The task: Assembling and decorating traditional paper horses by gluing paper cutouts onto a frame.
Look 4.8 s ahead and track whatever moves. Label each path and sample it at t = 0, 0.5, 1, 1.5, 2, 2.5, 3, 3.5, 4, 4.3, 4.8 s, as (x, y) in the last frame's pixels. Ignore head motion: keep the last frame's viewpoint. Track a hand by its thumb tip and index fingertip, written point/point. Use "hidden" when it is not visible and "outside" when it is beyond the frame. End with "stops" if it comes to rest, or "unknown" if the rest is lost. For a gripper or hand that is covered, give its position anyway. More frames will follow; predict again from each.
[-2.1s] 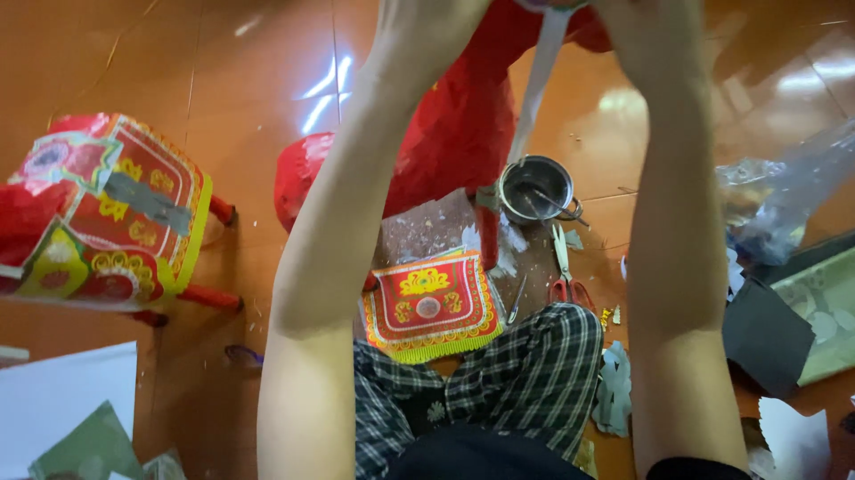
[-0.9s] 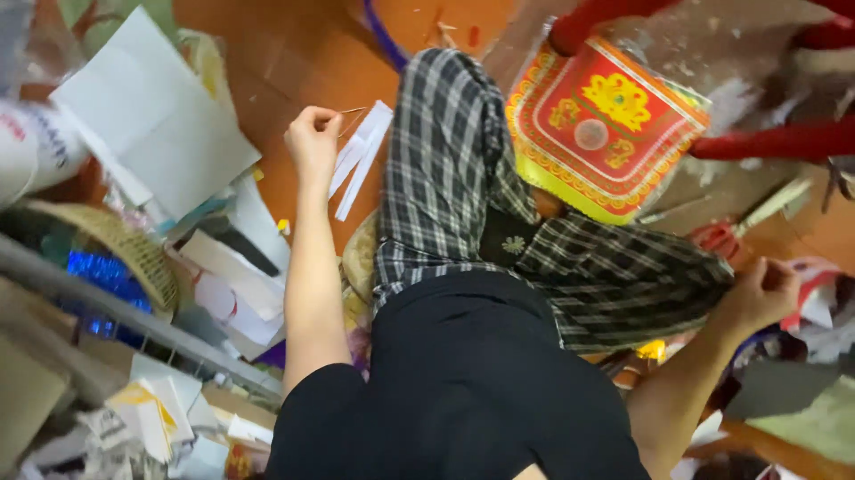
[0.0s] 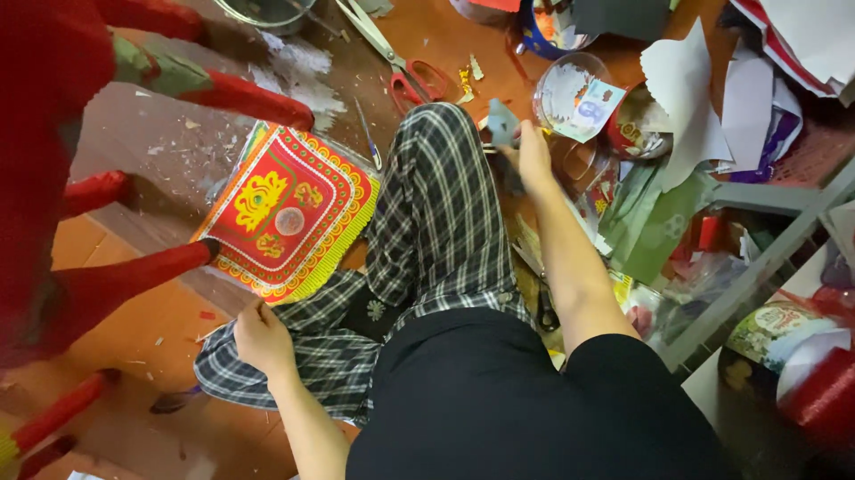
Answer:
red and yellow paper saddle cloth: (287, 216) (287, 216) (287, 216) (287, 216) (287, 216) (329, 224) (337, 247) (352, 248) (270, 195) (242, 178) (229, 169)
gray paper cutout: (500, 127) (484, 169) (320, 236) (323, 220) (327, 214) (330, 219) (339, 252) (351, 256) (201, 325) (154, 322) (123, 327)
left hand: (263, 305)/(261, 301) (331, 270)/(329, 261) (329, 234)/(321, 229) (319, 223)/(300, 208) (345, 213)/(316, 187) (363, 256)/(331, 227) (337, 225)/(307, 210) (321, 232)/(306, 226) (118, 289)/(118, 285) (75, 280)/(72, 285) (57, 290)/(46, 302)
right hand: (501, 149)/(515, 138) (472, 172)/(478, 163) (349, 262)/(332, 218) (348, 234)/(349, 220) (367, 239)/(355, 219) (365, 172)/(347, 145) (354, 232)/(350, 221) (351, 216)/(340, 202) (332, 61)/(338, 59) (288, 33)/(303, 38) (273, 28)/(296, 36)

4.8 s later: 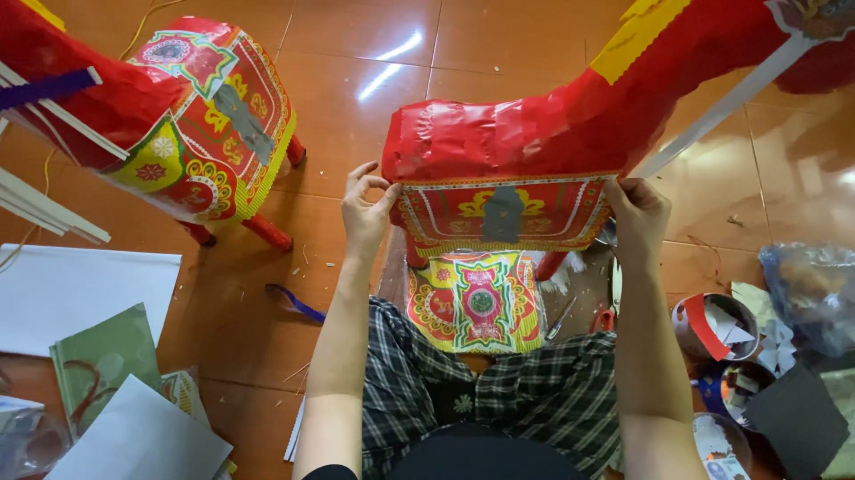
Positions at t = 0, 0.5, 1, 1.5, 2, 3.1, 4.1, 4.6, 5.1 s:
red paper horse: (528, 140) (528, 140) (521, 134) (535, 136) (539, 141) (513, 155) stops
red and yellow paper saddle cloth: (502, 213) (499, 208) (480, 198) (494, 203) (502, 208) stops
gray paper cutout: (502, 213) (493, 212) (479, 207) (491, 204) (506, 207) hidden (496, 210) stops
red paper strip with white back: (294, 433) (294, 433) (294, 433) (294, 433) (294, 433) (309, 380) (285, 430) (352, 300) (459, 266)
left hand: (401, 186)/(390, 186) (519, 140)/(491, 99) (505, 137)/(479, 102) (505, 129)/(490, 80) (433, 175)/(407, 121) (310, 367)/(307, 363) (265, 379)/(262, 375) (324, 305)/(320, 287) (452, 255)/(453, 232)
right hand: (605, 181)/(611, 191) (594, 174)/(601, 182) (578, 162)/(652, 118) (606, 163)/(652, 134) (541, 211)/(534, 185) (583, 295)/(591, 300) (612, 245)/(614, 240) (602, 261)/(602, 254) (625, 318)/(621, 310)

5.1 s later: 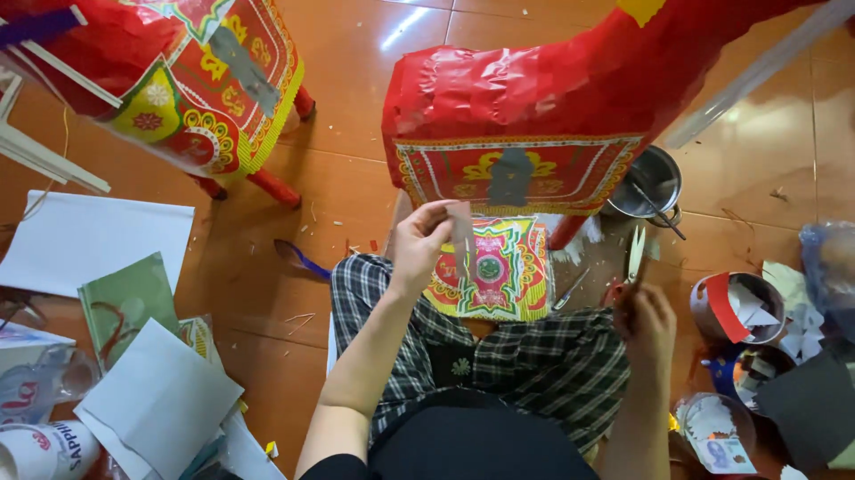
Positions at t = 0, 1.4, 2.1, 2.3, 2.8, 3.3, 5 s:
red paper horse: (534, 100) (534, 100) (582, 154) (615, 160) (627, 138) (616, 134) (570, 137)
red and yellow paper saddle cloth: (514, 176) (514, 176) (565, 207) (616, 208) hidden hidden (560, 204)
gray paper cutout: (510, 177) (510, 177) hidden hidden hidden hidden (567, 204)
red paper strip with white back: (462, 237) (321, 260) (361, 176) (428, 160) (507, 128) (517, 130) hidden
left hand: (457, 224)/(458, 199) (328, 254)/(320, 241) (388, 196)/(385, 179) (441, 162)/(440, 152) (511, 158)/(519, 139) (522, 162)/(530, 137) (449, 259)/(440, 228)
right hand: (636, 292)/(633, 283) (499, 260)/(495, 247) (451, 264)/(453, 249) (469, 275)/(487, 255) (479, 262)/(493, 244) (507, 281)/(525, 262) (559, 264)/(569, 261)

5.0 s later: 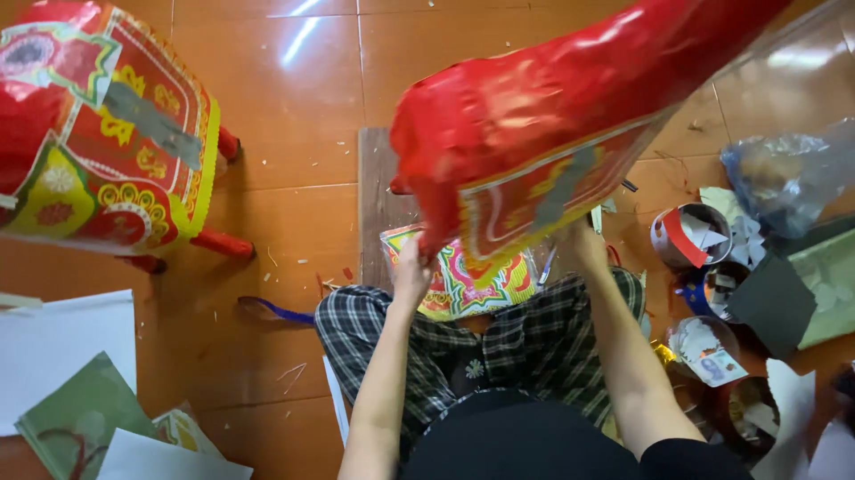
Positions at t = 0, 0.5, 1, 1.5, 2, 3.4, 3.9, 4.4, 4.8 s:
red paper horse: (548, 113) (490, 109) (541, 89) stops
red and yellow paper saddle cloth: (561, 189) (487, 190) (546, 170) stops
gray paper cutout: (566, 187) (494, 189) (552, 172) stops
glue brush: (628, 184) (628, 184) (628, 184) (628, 184) (628, 184) (628, 184) (628, 184) (628, 184) (651, 143)
pink patterned saddle cutout with white back: hidden hidden hidden hidden hidden (703, 419) (750, 378) (581, 347) (489, 275)
green paper sheets: hidden outside outside (780, 463) (745, 471) stops
left hand: (444, 260)/(429, 230) (398, 249)/(392, 233) (400, 280)/(394, 266) (415, 291)/(408, 284) (419, 296)/(414, 291) (422, 294)/(417, 288) (510, 306)/(513, 284) (524, 343)/(530, 318) (474, 293)/(470, 280)
right hand: (549, 240)/(558, 235) (548, 205)/(559, 185) (638, 260)/(639, 261) (713, 414)/(716, 413) (706, 391)/(702, 385) (691, 430)/(700, 432) (703, 367)/(708, 367) (575, 338)/(572, 338) (645, 168)/(649, 165)

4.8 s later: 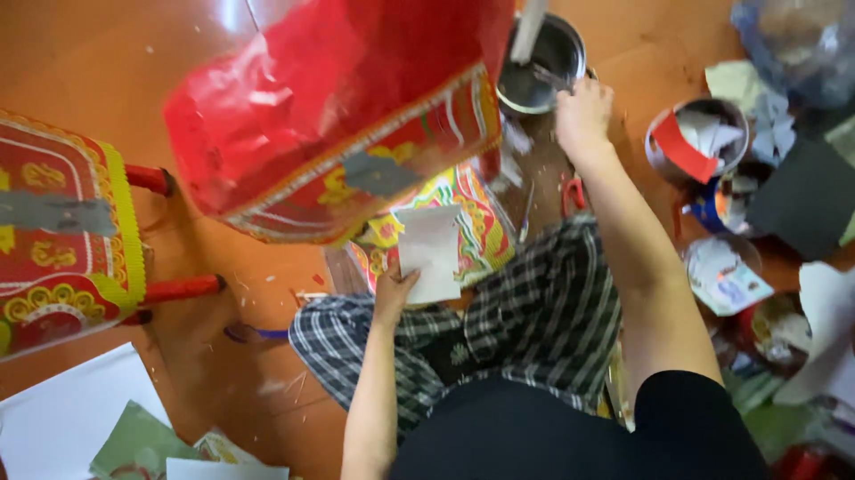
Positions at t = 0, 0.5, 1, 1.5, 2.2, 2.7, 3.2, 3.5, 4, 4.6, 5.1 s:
glue brush: (552, 77) (517, 118) (515, 153) (441, 257) (417, 256) (455, 277) (411, 248) (431, 231) (439, 258) (522, 257) (532, 110)
pink patterned saddle cutout with white back: (430, 253) (421, 240) (411, 234) (420, 222) (417, 223) (416, 218) (417, 214) (417, 220) (425, 222) (417, 214) (424, 226)
left hand: (417, 276)/(413, 263) (419, 258)/(410, 248) (412, 254)/(399, 241) (417, 247)/(408, 236) (419, 254)/(416, 241) (400, 236)/(407, 242) (401, 235)/(408, 240) (403, 234)/(406, 241) (404, 233)/(408, 240) (399, 234)/(393, 229) (405, 254)/(418, 256)
right hand: (559, 103)/(564, 98) (533, 143)/(534, 138) (522, 147)/(513, 145) (490, 277)/(474, 258) (466, 288)/(447, 258) (503, 311)/(490, 290) (459, 292)/(436, 252) (465, 261)/(442, 232) (481, 301)/(464, 273) (548, 286)/(540, 265) (468, 174)/(464, 155)

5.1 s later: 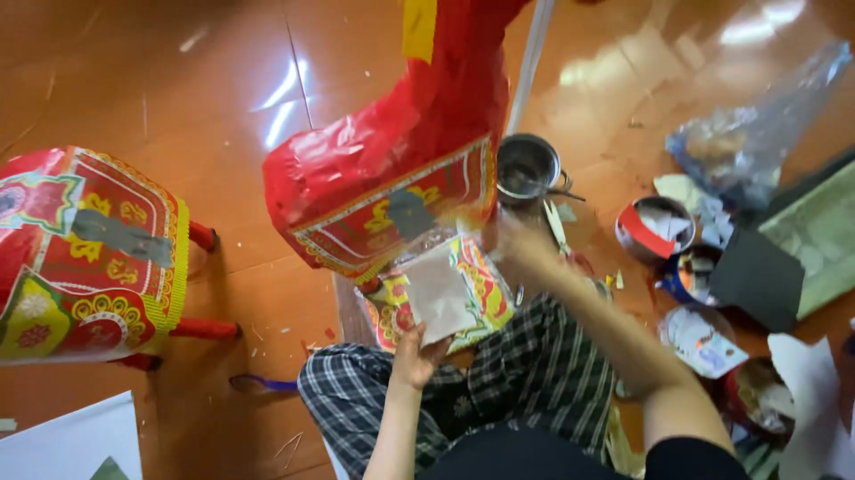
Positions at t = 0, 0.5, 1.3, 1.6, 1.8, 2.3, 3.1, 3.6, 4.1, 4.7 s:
red paper horse: (394, 147) (394, 147) (394, 147) (394, 147) (394, 147) (394, 147) (394, 147) (394, 147) (411, 226) (374, 120)
red and yellow paper saddle cloth: (405, 213) (405, 213) (405, 213) (405, 213) (405, 213) (405, 213) (405, 213) (405, 213) (390, 300) (309, 183)
gray paper cutout: (409, 213) (409, 213) (409, 213) (409, 213) (409, 213) (409, 213) (409, 213) (409, 213) (392, 299) (306, 180)
pink patterned saddle cutout with white back: (441, 293) (436, 312) (367, 141) (368, 141) (370, 142) (375, 146) (370, 145) (366, 143) (342, 244) (287, 84)
left hand: (421, 317)/(433, 322) (401, 324)/(400, 312) (337, 139)/(340, 127) (340, 143)/(339, 128) (341, 148)/(337, 128) (341, 154)/(326, 128) (380, 210)/(340, 139) (376, 285)/(377, 269) (488, 313)/(470, 279) (407, 286)/(397, 272)
right hand: (488, 242)/(485, 229) (443, 307)/(432, 302) (388, 122)/(383, 113) (383, 120)/(382, 115) (373, 110)/(377, 112) (324, 105)/(361, 122) (407, 184)/(385, 129) (537, 213)/(525, 218) (474, 195)/(465, 186) (437, 215)/(452, 200)

